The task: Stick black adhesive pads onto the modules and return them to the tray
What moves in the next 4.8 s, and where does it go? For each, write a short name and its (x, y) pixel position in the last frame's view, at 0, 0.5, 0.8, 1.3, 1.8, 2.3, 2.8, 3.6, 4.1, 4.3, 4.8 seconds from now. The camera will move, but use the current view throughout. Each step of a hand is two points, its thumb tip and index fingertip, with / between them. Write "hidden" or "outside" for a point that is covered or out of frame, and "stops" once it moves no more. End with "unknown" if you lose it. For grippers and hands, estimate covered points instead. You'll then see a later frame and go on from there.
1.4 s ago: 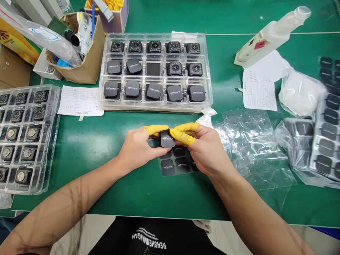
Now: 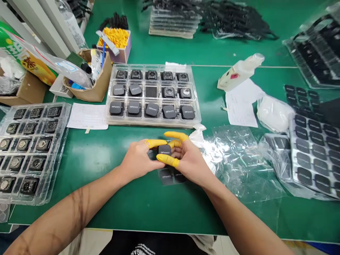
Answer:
black square watch module: (165, 151) (150, 91) stops
black square watch module: (168, 92) (168, 93) (168, 93) (178, 129) (160, 149) (160, 147) (160, 146) (157, 150) (161, 149) (166, 157) (168, 161)
small white wiping cloth: (198, 135) (198, 135) (198, 135) (198, 135) (198, 135) (198, 135) (197, 133) (157, 151) (187, 136) (188, 132) (188, 132)
clear backing sheet with black pads: (174, 174) (174, 174) (174, 174) (174, 174) (174, 174) (174, 174) (174, 174) (174, 174) (174, 174) (174, 174) (179, 170)
black adhesive pad with logo: (165, 150) (150, 91) (152, 89) stops
left hand: (165, 160)/(166, 143) (155, 147)/(167, 148) (154, 147)/(166, 148) (165, 154)/(164, 140) (165, 158)/(163, 138) (167, 157)/(165, 139) (167, 158)/(164, 139) (164, 158)/(164, 140) (167, 157)/(164, 140) (172, 163)/(173, 151) (174, 167)/(178, 158)
right hand: (158, 153)/(164, 137) (151, 84)/(156, 83) (163, 95)/(167, 89) (173, 123)/(177, 122) (164, 146)/(163, 145) (200, 150)/(202, 152) (202, 136)/(202, 135) (164, 147)/(164, 147) (179, 136)/(179, 131) (177, 149)/(170, 143) (181, 143)/(178, 144)

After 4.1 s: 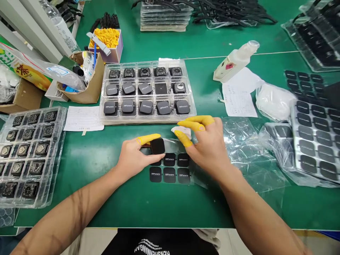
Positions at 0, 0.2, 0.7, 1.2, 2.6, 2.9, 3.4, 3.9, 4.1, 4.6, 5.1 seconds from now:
black square watch module: (157, 146) (162, 154) (165, 158) (166, 161) (161, 150) (161, 150) (160, 150) (160, 150) (158, 150) (158, 149) (161, 88)
clear backing sheet with black pads: (169, 167) (169, 167) (175, 166) (178, 161) (167, 165) stops
black adhesive pad with logo: hidden hidden (163, 142) (167, 140) (161, 150) (161, 150) (160, 150) (160, 150) (158, 150) (158, 149) (162, 87)
left hand: (163, 154)/(159, 137) (167, 160)/(167, 147) (169, 164)/(172, 154) (171, 167)/(171, 154) (161, 156)/(162, 140) (160, 157)/(162, 139) (162, 157)/(162, 140) (162, 157)/(162, 141) (162, 157)/(162, 141) (165, 160)/(164, 142) (154, 149)/(162, 143)
right hand: (174, 132)/(173, 127) (172, 146)/(164, 140) (175, 139)/(172, 141) (180, 135)/(175, 140) (160, 146)/(165, 143) (160, 146)/(164, 143) (160, 147)/(164, 144) (157, 151)/(164, 135) (157, 146)/(160, 133) (158, 144)/(161, 135) (173, 84)/(176, 82)

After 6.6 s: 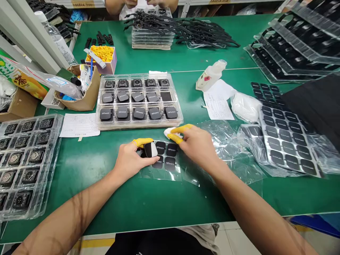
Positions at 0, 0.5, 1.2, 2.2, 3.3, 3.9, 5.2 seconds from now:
black square watch module: (150, 149) (151, 153) (154, 153) (154, 154) (153, 153) (151, 150) (146, 143)
small white wiping cloth: (170, 132) (152, 153) (164, 149) (164, 151) (161, 150) (189, 135) (189, 135)
black adhesive pad with logo: (172, 149) (172, 149) (172, 149) (172, 149) (172, 149) (172, 149) (196, 138)
left hand: (156, 159)/(152, 143) (155, 161)/(154, 144) (157, 161)/(156, 146) (158, 161)/(156, 146) (157, 160)/(154, 145) (158, 157)/(153, 142) (155, 149)/(146, 135)
right hand: (176, 134)/(176, 134) (153, 152)/(151, 154) (174, 149)/(161, 157) (177, 148)/(164, 156) (167, 152)/(164, 151) (179, 135)/(180, 129) (193, 131)/(192, 135)

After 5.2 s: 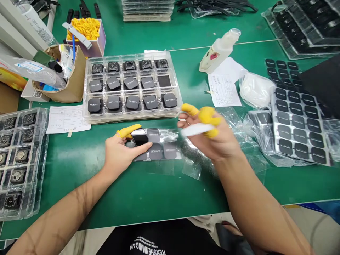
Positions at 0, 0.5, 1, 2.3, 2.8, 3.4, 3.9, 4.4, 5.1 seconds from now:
black square watch module: (140, 137) (152, 147) (150, 147) (175, 110) (165, 82) stops
black square watch module: (161, 64) (161, 64) (161, 64) (161, 64) (160, 67) (142, 141) (144, 144) (147, 142) (146, 141)
small white wiping cloth: (187, 125) (187, 125) (187, 125) (187, 125) (187, 125) (187, 125) (187, 125) (187, 125) (144, 140)
clear backing sheet with black pads: (158, 149) (154, 161) stops
black adhesive pad with logo: (195, 130) (152, 146) (151, 147) (174, 109) (165, 82) stops
black adhesive pad with logo: (153, 135) hidden hidden (158, 142) (158, 142) (158, 142) (158, 142) (158, 142) hidden
left hand: (150, 143)/(140, 127) (153, 154)/(152, 137) (154, 154)/(151, 138) (150, 146)/(150, 137) (144, 143)/(149, 137) (153, 151)/(144, 128) (149, 149)/(146, 131) (152, 150)/(147, 134) (151, 151)/(149, 136)
right hand: (191, 124)/(192, 126) (148, 144)/(154, 139) (146, 142)/(152, 139) (172, 98)/(173, 100) (156, 69)/(159, 65) (137, 145)/(148, 137) (142, 140)/(141, 140) (193, 125)/(198, 123) (148, 142)/(147, 144)

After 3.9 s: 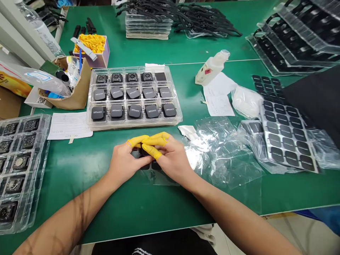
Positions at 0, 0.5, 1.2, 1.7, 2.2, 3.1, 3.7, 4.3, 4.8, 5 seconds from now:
black square watch module: (146, 151) (149, 149) (148, 148) (147, 146) (145, 143) (153, 153) stops
small white wiping cloth: (188, 132) (188, 132) (148, 147) (177, 129) stops
clear backing sheet with black pads: (156, 169) (156, 169) (156, 169) (156, 169) (162, 161) (157, 170) stops
black adhesive pad with logo: (159, 149) (159, 149) hidden hidden (168, 151) (154, 153) stops
left hand: (150, 156)/(147, 138) (154, 157)/(149, 141) (152, 158)/(150, 143) (155, 155)/(148, 142) (157, 154)/(147, 138) (155, 161)/(153, 145) (153, 161)/(153, 146) (155, 161)/(153, 147) stops
right hand: (144, 147)/(143, 147) (193, 133)/(196, 131) (151, 149)/(149, 151) (161, 146)/(160, 140) (171, 147)/(180, 151) (150, 149)/(155, 146) (150, 148)/(155, 147) (150, 151)/(156, 141) (149, 146)/(151, 137) (144, 156)/(149, 142)

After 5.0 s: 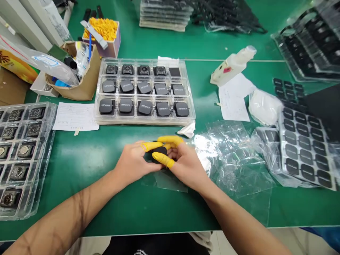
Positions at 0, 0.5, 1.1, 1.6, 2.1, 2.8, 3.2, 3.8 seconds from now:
black square watch module: (159, 154) (173, 72) stops
black square watch module: (160, 71) (160, 71) (158, 90) (156, 149) (155, 147) (155, 149) (157, 150) (164, 163)
small white wiping cloth: (187, 130) (187, 130) (187, 130) (187, 130) (187, 130) (151, 145) (153, 153) (191, 130)
clear backing sheet with black pads: (169, 175) (169, 175) (169, 175) (169, 175) (169, 175) (169, 175) (169, 175) (181, 164)
black adhesive pad with logo: (159, 154) (173, 71) stops
left hand: (162, 162)/(163, 146) (154, 150)/(160, 144) (162, 156)/(159, 137) (163, 161)/(156, 134) (161, 156)/(157, 139) (160, 158)/(159, 141) (159, 159)/(158, 141) (169, 168)/(172, 159)
right hand: (153, 155)/(158, 141) (173, 63)/(174, 60) (155, 93)/(161, 91) (156, 146)/(156, 145) (198, 143)/(194, 141) (160, 149)/(156, 149) (157, 147)/(158, 148) (174, 142)/(171, 137)

